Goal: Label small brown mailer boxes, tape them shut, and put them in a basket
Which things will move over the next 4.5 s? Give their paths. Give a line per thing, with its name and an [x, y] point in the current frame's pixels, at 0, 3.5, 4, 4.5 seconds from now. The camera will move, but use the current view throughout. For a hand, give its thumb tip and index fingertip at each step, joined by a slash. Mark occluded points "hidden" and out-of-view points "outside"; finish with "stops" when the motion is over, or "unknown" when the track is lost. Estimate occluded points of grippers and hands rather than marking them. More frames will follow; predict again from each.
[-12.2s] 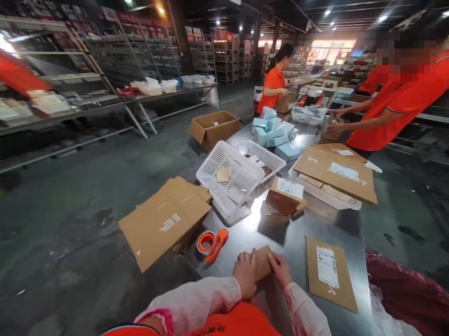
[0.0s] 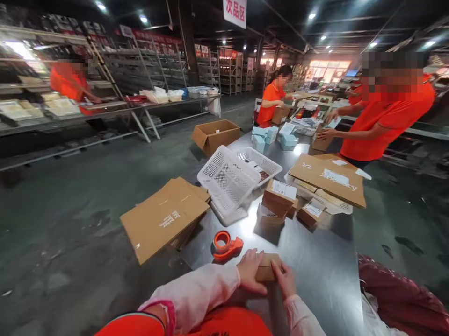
orange tape dispenser: [227, 246] [180, 310] [179, 303] [219, 275]
brown mailer box with long label: [267, 267] [235, 268] [212, 279] hidden
left hand: [259, 284]/[259, 248] outside/[180, 309] [168, 335]/[185, 302] [213, 301]/[224, 271]
right hand: [271, 258]/[269, 259] [245, 277]/[241, 248] [220, 289]/[219, 256] unknown

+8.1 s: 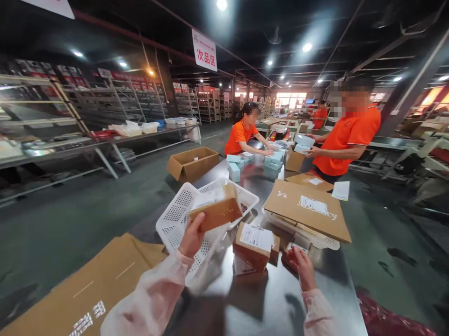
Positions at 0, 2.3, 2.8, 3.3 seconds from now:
brown mailer box with long label: [215, 208] [246, 306] [246, 306] hidden
larger labeled brown mailer box: [253, 245] [253, 245] [247, 261] [249, 299]
white perforated plastic basket: [193, 224] hidden hidden [272, 294]
small brown mailer box: [248, 268] [248, 268] [248, 268] [269, 246]
left hand: [201, 210]/[203, 205] [183, 238]/[182, 231] [240, 269]/[243, 239] [262, 255]/[270, 232]

